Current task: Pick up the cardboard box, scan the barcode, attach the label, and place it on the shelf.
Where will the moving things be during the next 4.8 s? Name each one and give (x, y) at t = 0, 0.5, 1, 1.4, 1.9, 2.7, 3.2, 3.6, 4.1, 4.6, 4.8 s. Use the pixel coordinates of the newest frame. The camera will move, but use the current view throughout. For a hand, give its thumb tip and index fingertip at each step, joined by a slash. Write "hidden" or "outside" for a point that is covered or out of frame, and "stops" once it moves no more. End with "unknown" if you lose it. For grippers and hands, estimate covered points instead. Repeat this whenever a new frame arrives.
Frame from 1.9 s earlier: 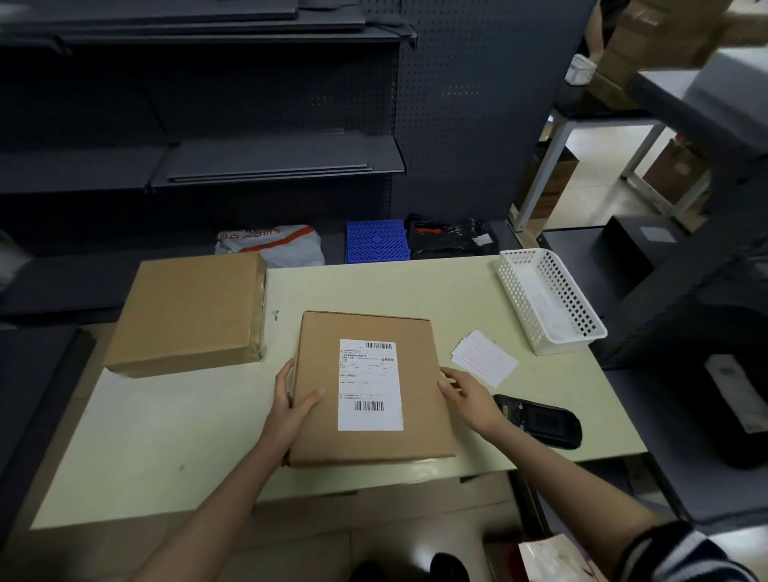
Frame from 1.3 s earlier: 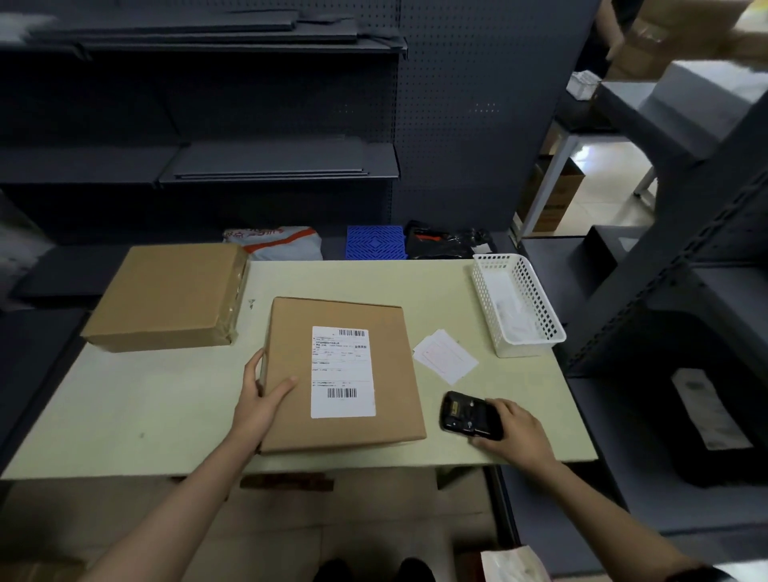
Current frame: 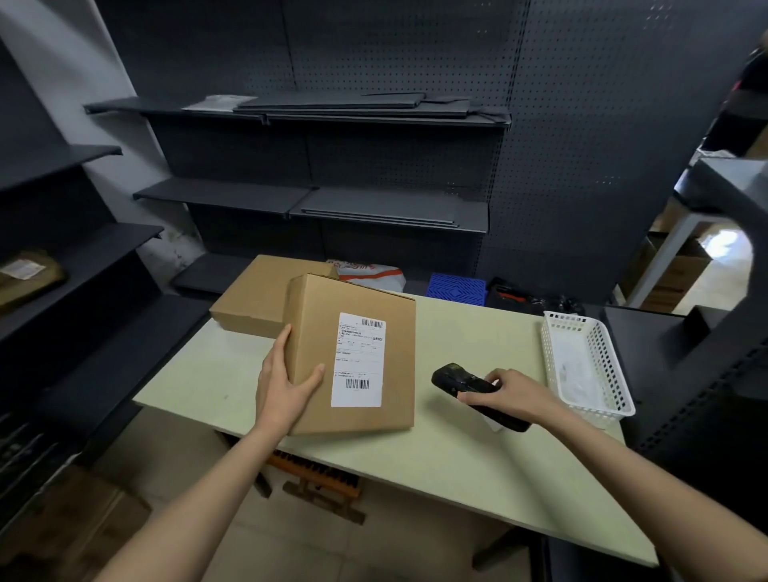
cardboard box with shipping label: (353, 356) (357, 355) (367, 356) (366, 357) (379, 360) (390, 366) (395, 369) stops
black handheld barcode scanner: (480, 397) (463, 430) (463, 434) (464, 436) (512, 452) stops
white sticker label with red print: (493, 396) (493, 396) (493, 396) (493, 396) (493, 396) (493, 396) (488, 391) (491, 394) (494, 383) (451, 334) (431, 327)
left hand: (322, 364)/(287, 323) (327, 366)/(291, 323) (338, 368)/(303, 321) (335, 368)/(300, 324) (347, 366)/(311, 334) (355, 361)/(338, 337) (366, 353)/(353, 329) (370, 350)/(357, 327) (370, 353)/(363, 335) (421, 336)/(423, 337) (427, 321)/(427, 330)
right hand: (459, 394)/(483, 390) (441, 433)/(464, 424) (438, 435)/(460, 427) (440, 437)/(462, 428) (491, 462)/(519, 433) (495, 468)/(527, 446) (489, 403)/(507, 394) (494, 410)/(509, 401) (512, 394)/(512, 405) (463, 348)/(460, 355) (441, 341)/(437, 348)

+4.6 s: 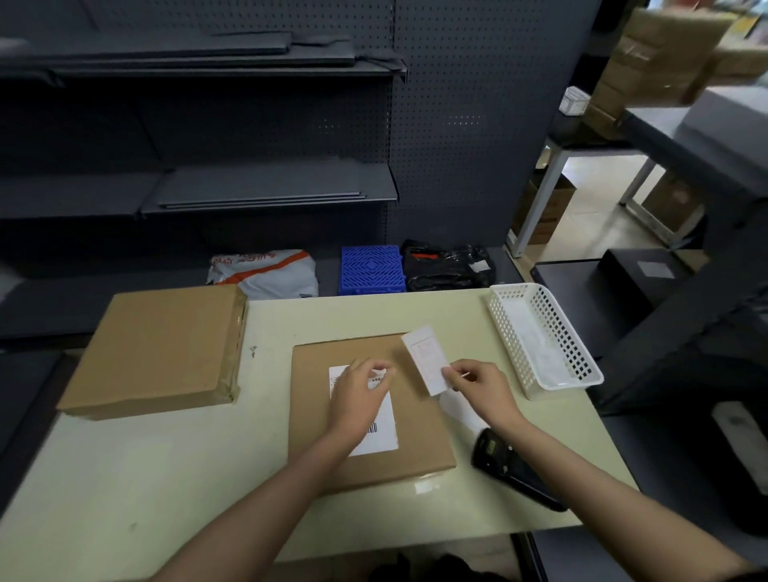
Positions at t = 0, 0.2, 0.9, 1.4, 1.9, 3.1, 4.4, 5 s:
white sticker label with red print: (427, 360) (408, 364) (384, 384) (383, 389) (382, 389) (444, 327) (378, 354) (361, 346)
left hand: (392, 371)/(395, 371) (398, 355)/(401, 365) (379, 369)/(377, 378) (380, 373)/(376, 384) (407, 379)/(410, 381) (421, 347)/(428, 344) (353, 348)/(355, 349) (343, 335)/(339, 340)
right hand: (443, 371)/(442, 380) (422, 376)/(420, 387) (420, 354)/(417, 355) (417, 365)/(415, 370) (404, 382)/(401, 385) (571, 374)/(570, 375) (401, 344)/(402, 350) (382, 338)/(390, 343)

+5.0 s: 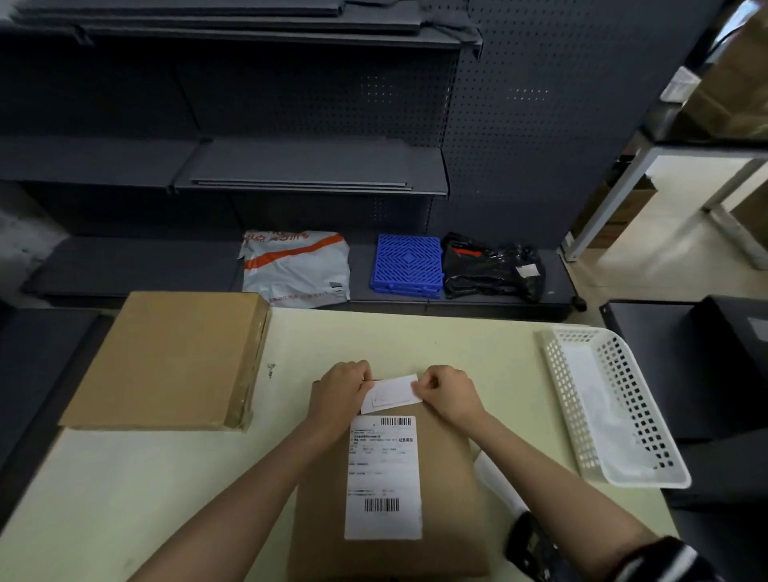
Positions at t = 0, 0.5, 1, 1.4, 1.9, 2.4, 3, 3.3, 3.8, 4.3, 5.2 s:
cardboard box with shipping label: (386, 480) (386, 480) (386, 480) (386, 480) (392, 493) (329, 573) outside outside hidden hidden outside
white sticker label with red print: (390, 394) (390, 395) (391, 395) (388, 397) (386, 414) (286, 487) outside hidden hidden hidden outside
left hand: (370, 378)/(365, 384) (363, 387)/(358, 368) (376, 421)/(374, 388) (354, 424)/(338, 385) (322, 480)/(306, 463) outside outside unknown
right hand: (415, 386)/(425, 395) (414, 383)/(437, 389) (404, 423)/(405, 392) (421, 419)/(425, 383) (445, 440)/(457, 409) (383, 468)/(386, 408) outside outside outside unknown

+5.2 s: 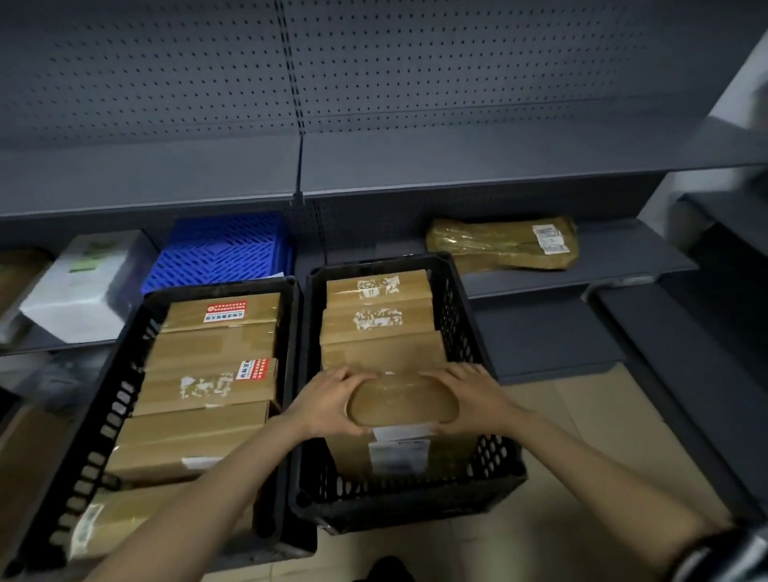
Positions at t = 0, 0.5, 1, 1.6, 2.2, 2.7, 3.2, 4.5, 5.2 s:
cardboard box with shipping label: (402, 420) (392, 410) (391, 409) (377, 421) (377, 421) hidden hidden hidden hidden
white sticker label with red print: (404, 431) (388, 430) (387, 421) (395, 451) (405, 493) hidden hidden hidden hidden
left hand: (376, 430)/(378, 369) (364, 432)/(369, 371) (372, 417)/(382, 379) (474, 402)/(491, 395) outside outside outside outside unknown
right hand: (425, 426)/(421, 367) (417, 427)/(407, 372) (419, 416)/(411, 372) (534, 427)/(527, 403) outside outside outside outside unknown

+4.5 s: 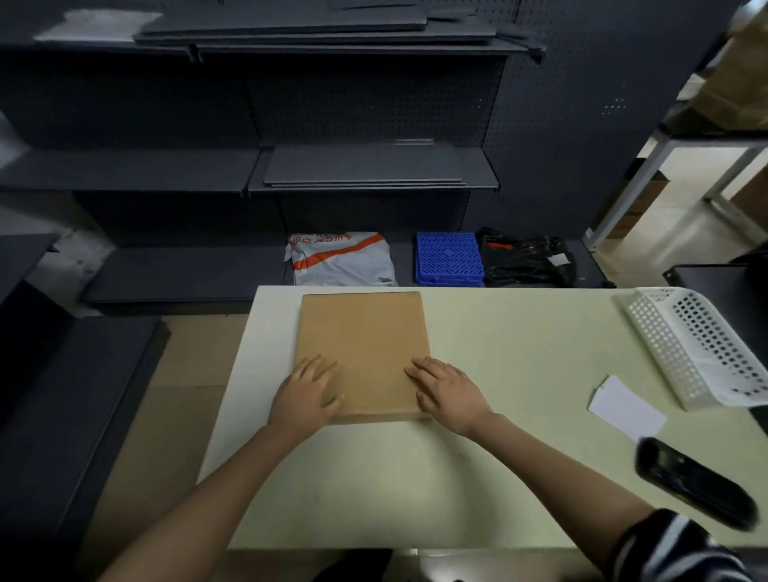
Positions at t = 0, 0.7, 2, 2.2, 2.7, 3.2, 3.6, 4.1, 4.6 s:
cardboard box with handwritten note: (362, 355) (451, 412) (432, 357) (427, 350) (472, 376) (469, 397) (452, 400) (455, 396) (482, 401)
left hand: (342, 394)/(336, 360) (461, 479)/(435, 430) (439, 372)/(400, 331) (460, 382)/(423, 323) (507, 396)/(494, 362) (453, 409)/(432, 373) (427, 403)/(406, 377) (418, 383)/(406, 351) (469, 371)/(457, 336)
right hand: (416, 390)/(407, 366) (541, 462)/(520, 436) (513, 388)/(506, 362) (501, 357)/(499, 324) (532, 364)/(546, 331) (542, 375)/(554, 362) (520, 380)/(528, 375) (528, 390)/(529, 378) (626, 453)/(627, 430)

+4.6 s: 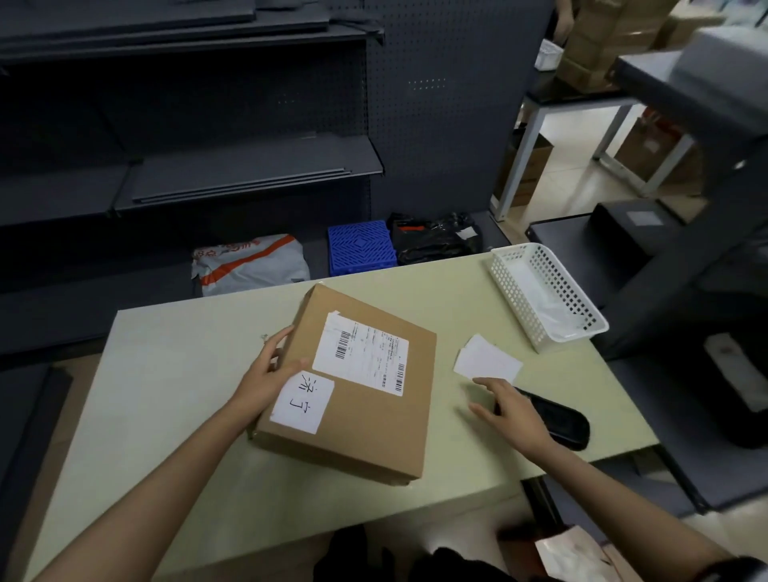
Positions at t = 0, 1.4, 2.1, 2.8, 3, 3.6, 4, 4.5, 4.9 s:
cardboard box with handwritten note: (350, 384) (371, 417) (366, 415) (405, 413) (405, 413) (393, 398) (377, 391) stops
black handheld barcode scanner: (550, 419) (503, 369) (473, 369) (524, 410) (519, 412) stops
white sticker label: (488, 361) (488, 361) (488, 361) (488, 361) (488, 361) (482, 361) (482, 362) (476, 358) (453, 323)
left hand: (305, 358)/(294, 327) (334, 375)/(302, 333) (328, 375)/(299, 334) (342, 419)/(315, 397) (353, 415)/(318, 395) (347, 402)/(310, 385) (332, 397)/(305, 369) (338, 380)/(298, 357) (368, 345)/(361, 336)
right hand: (470, 404)/(475, 383) (494, 392)/(493, 347) (463, 391)/(459, 345) (517, 431)/(521, 388) (513, 434)/(515, 390) (492, 378)/(495, 355) (493, 373)/(499, 357) (500, 351)/(499, 359) (468, 323)/(467, 331)

